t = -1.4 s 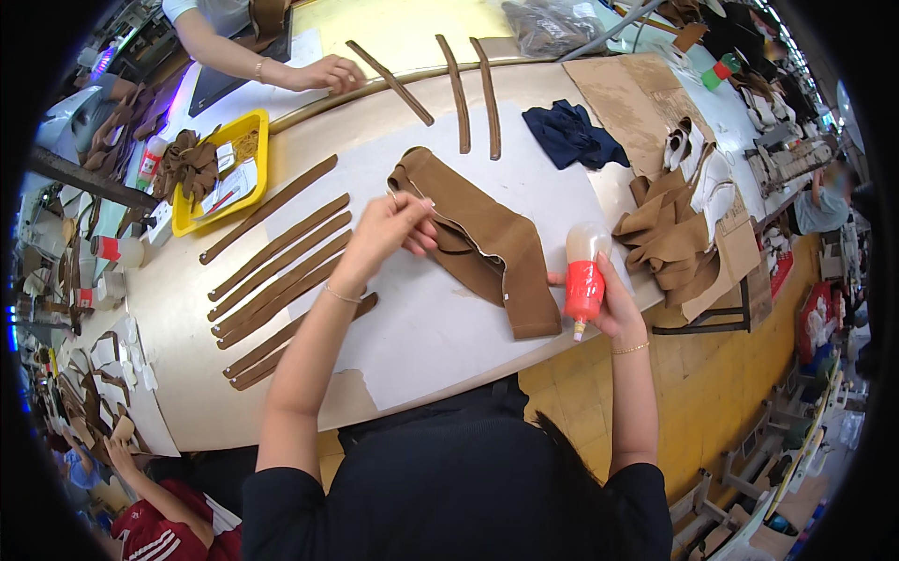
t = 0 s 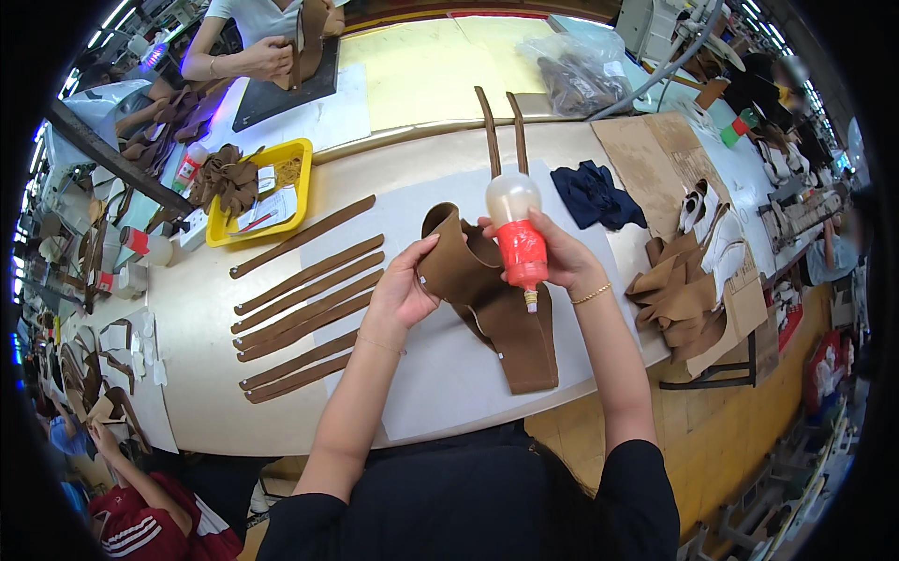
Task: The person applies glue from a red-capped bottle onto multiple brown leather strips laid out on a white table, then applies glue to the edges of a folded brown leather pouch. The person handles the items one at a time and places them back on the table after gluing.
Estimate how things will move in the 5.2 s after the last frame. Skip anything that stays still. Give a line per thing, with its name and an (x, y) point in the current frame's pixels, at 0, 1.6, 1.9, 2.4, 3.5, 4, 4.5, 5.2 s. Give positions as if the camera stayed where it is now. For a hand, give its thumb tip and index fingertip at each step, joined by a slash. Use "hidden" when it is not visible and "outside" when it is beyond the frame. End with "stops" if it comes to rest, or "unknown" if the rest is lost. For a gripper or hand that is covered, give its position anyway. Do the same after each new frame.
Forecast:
translucent glue bottle with red top: (518, 234) (519, 118) (525, 134) (559, 110) (466, 121) (510, 160) (591, 148) (484, 117)
wide folded brown leather piece: (471, 269) (437, 269) (436, 265) (429, 253) (422, 275) (418, 267) (442, 265) (425, 277)
left hand: (426, 237)/(452, 230) (460, 308)/(440, 246) (460, 302)/(439, 243) (434, 275)/(438, 244) (456, 324)/(440, 252) (449, 317)/(433, 247) (430, 269)/(435, 239) (455, 317)/(450, 269)
right hand: (534, 206)/(493, 217) (528, 152)/(510, 111) (516, 182)/(512, 112) (614, 102)/(551, 68) (469, 132)/(451, 116) (520, 179)/(489, 149) (653, 128)/(551, 118) (489, 116)/(467, 109)

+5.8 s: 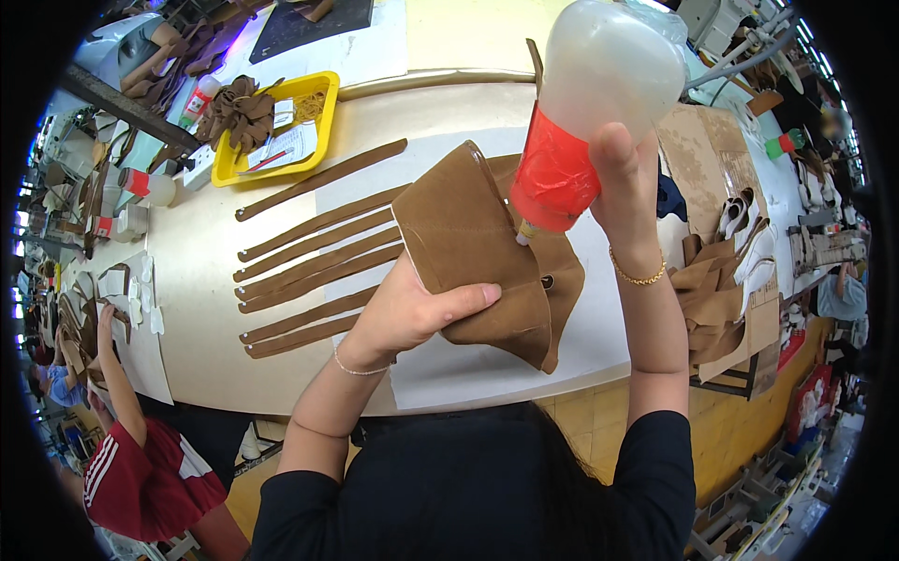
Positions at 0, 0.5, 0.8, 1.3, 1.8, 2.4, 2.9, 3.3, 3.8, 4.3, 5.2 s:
translucent glue bottle with red top: (590, 115) (606, 155) (577, 189) (595, 224) (597, 198) (737, 43) (726, 36) (727, 91) (748, 116) (702, 10) (792, 69)
wide folded brown leather piece: (471, 250) (474, 252) (469, 244) (484, 230) (471, 212) (475, 181) (477, 194) (466, 185) (459, 160) (456, 147) (468, 111)
left hand: (502, 289)/(503, 233) (493, 286)/(499, 221) (491, 276)/(501, 225) (447, 177)/(462, 164) (454, 185)/(463, 147) (502, 254)/(440, 84) (513, 279)/(436, 91) (507, 262)/(431, 94) (498, 201)/(467, 102) (492, 135)/(461, 46) outside
right hand: (614, 130)/(557, 100) (599, 218)/(563, 144) (527, 299)/(538, 195) (645, 178)/(561, 203) (655, 154)/(554, 182) (807, 105)/(741, 4) unknown

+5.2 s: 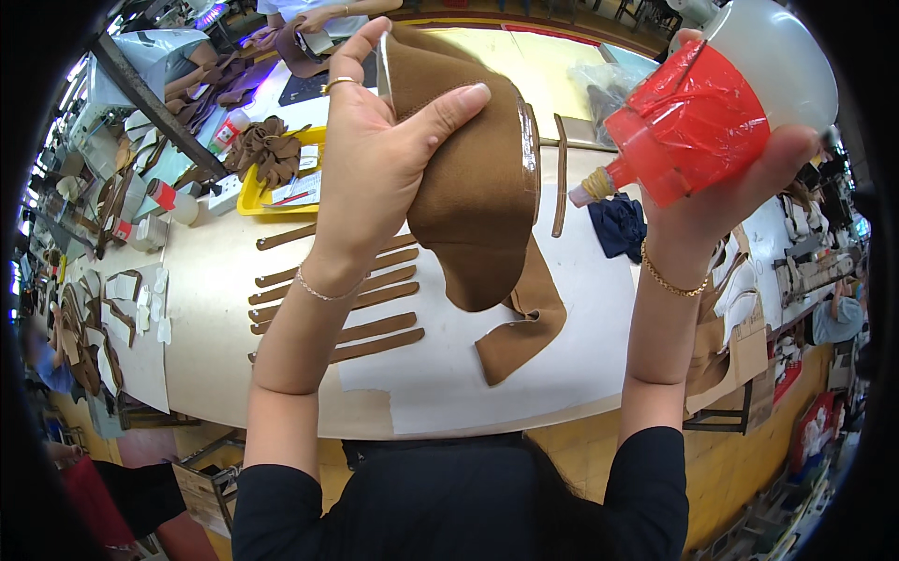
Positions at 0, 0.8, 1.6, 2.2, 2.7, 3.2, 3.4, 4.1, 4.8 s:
translucent glue bottle with red top: (719, 105) (664, 43) (692, 151) (687, 194) (632, 245) (627, 249) (627, 249) (637, 254) (632, 254)
wide folded brown leather piece: (471, 168) (470, 178) (468, 188) (438, 162) outside (456, 109) (455, 110) (470, 36) (447, 23)
left hand: (478, 87)/(432, 39) (484, 189)/(447, 48) (480, 163)/(438, 57) (433, 105)/(416, 50) outside (448, 136)/(422, 133) (445, 137)/(427, 134) (463, 17)/outside outside
right hand: (813, 159)/(740, 49) (764, 56)/outside (758, 283)/(706, 65) (738, 222)/(675, 149) (660, 248)/(628, 228) (655, 251)/(620, 232) (659, 250)/(622, 233) (669, 257)/(632, 236) (662, 255)/(627, 239)

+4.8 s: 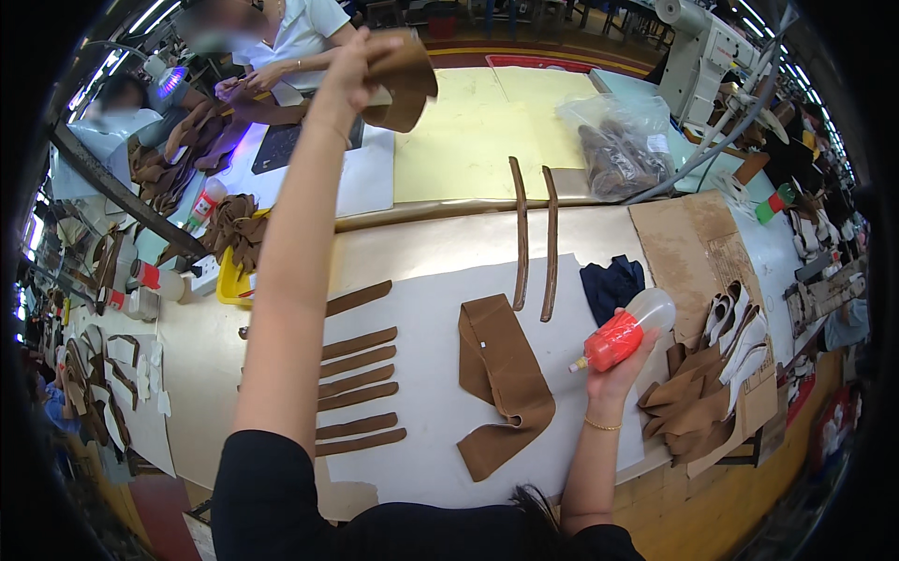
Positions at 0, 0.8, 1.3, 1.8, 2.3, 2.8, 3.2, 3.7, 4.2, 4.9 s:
translucent glue bottle with red top: (627, 331) (622, 329) (616, 328) (616, 328) (567, 262) (436, 163) (423, 169) (528, 84) (492, 107) (504, 110)
wide folded brown leather piece: (400, 77) (400, 120) (381, 178) (382, 193) (368, 182) (344, 140) (322, 148) (399, 185) stops
left hand: (397, 45)/(383, 33) (387, 62)/(371, 46) (367, 147)/(361, 125) (363, 202)/(361, 175) (329, 155)/(339, 130) (300, 108)/(326, 75) (261, 128)/(305, 81) (332, 241)/(322, 202) (360, 221)/(355, 214) (359, 235)/(355, 218)
right hand: (660, 331)/(621, 312) (656, 328)/(618, 309) (650, 326)/(611, 311) (648, 325)/(609, 310) (600, 237)/(541, 241) (460, 143)/(418, 156) (452, 143)/(406, 157) (547, 64)/(515, 76) (503, 88)/(487, 110) (509, 88)/(504, 113)

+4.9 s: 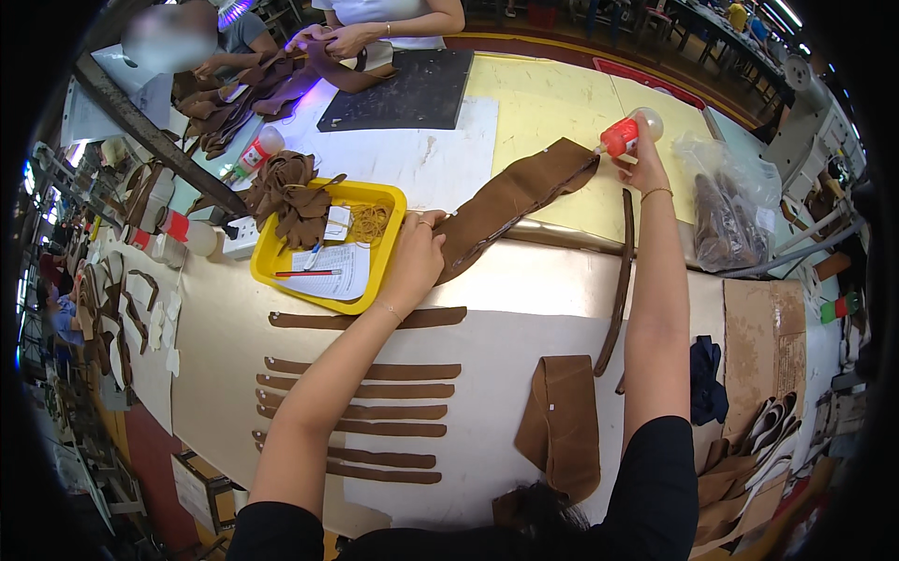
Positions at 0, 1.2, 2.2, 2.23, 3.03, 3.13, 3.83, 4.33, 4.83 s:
translucent glue bottle with red top: (628, 133) (703, 396) (706, 521) (703, 527) (706, 507) (741, 489) (744, 526) (712, 559) (706, 546)
wide folded brown leather piece: (513, 201) (509, 245) stops
wide folded brown leather piece: (562, 424) (565, 440) (539, 525) (537, 526) (542, 524) (545, 515) (528, 551) stops
left hand: (440, 236)/(440, 214) (568, 377)/(550, 366) (550, 535)/(567, 487) (551, 535)/(567, 488) (555, 508)/(567, 463) (548, 493)/(560, 439) outside/(557, 503) outside/(554, 511) outside/(558, 513)
right hand: (641, 112)/(624, 135) (749, 391)/(699, 372) outside/(718, 458) outside/(715, 463) outside/(741, 439) (766, 533)/(763, 421) outside/(739, 472) outside/(727, 486) outside/(722, 470)

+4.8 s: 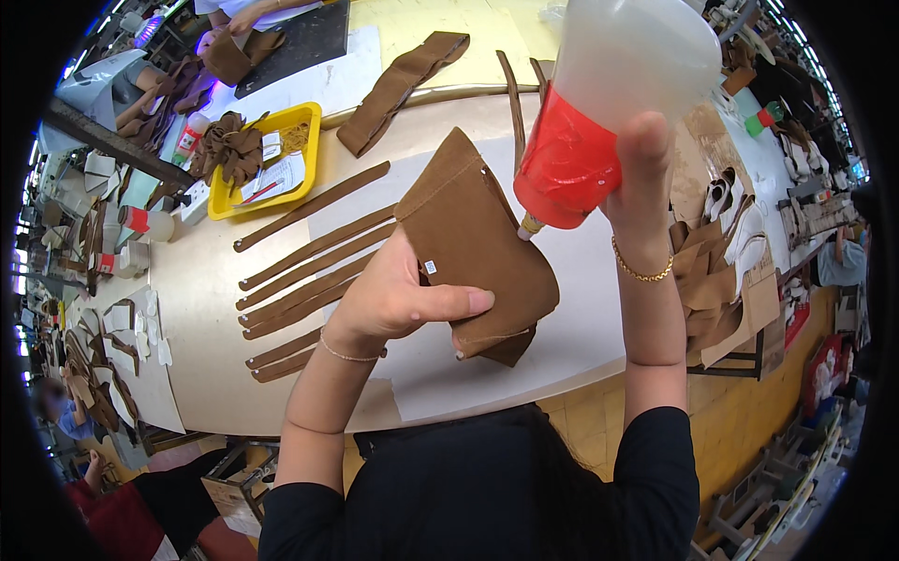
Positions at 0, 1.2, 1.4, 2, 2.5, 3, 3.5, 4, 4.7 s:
translucent glue bottle with red top: (607, 112) (635, 113) (632, 106) (565, 83) (582, 128) (626, 164) (630, 122) (579, 110) (609, 173)
wide folded brown leather piece: (478, 245) (469, 228) (467, 223) (464, 229) (456, 226) (471, 246) (467, 217) (463, 236) (461, 226)
left hand: (492, 298)/(495, 212) (457, 216)/(439, 167) (482, 248)/(460, 180) (481, 269)/(465, 201) (467, 259)/(457, 186) (442, 214)/(457, 188) (493, 259)/(486, 201) (491, 271)/(486, 206) (456, 215)/(463, 174)
right hand: (637, 121)/(572, 73) (705, 95)/(598, 76) (695, 90)/(606, 67) (598, 64)/(544, 58) (607, 120)/(556, 133) (682, 158)/(601, 128) (671, 114)/(606, 89) (563, 138)/(540, 93) (665, 128)/(566, 153)

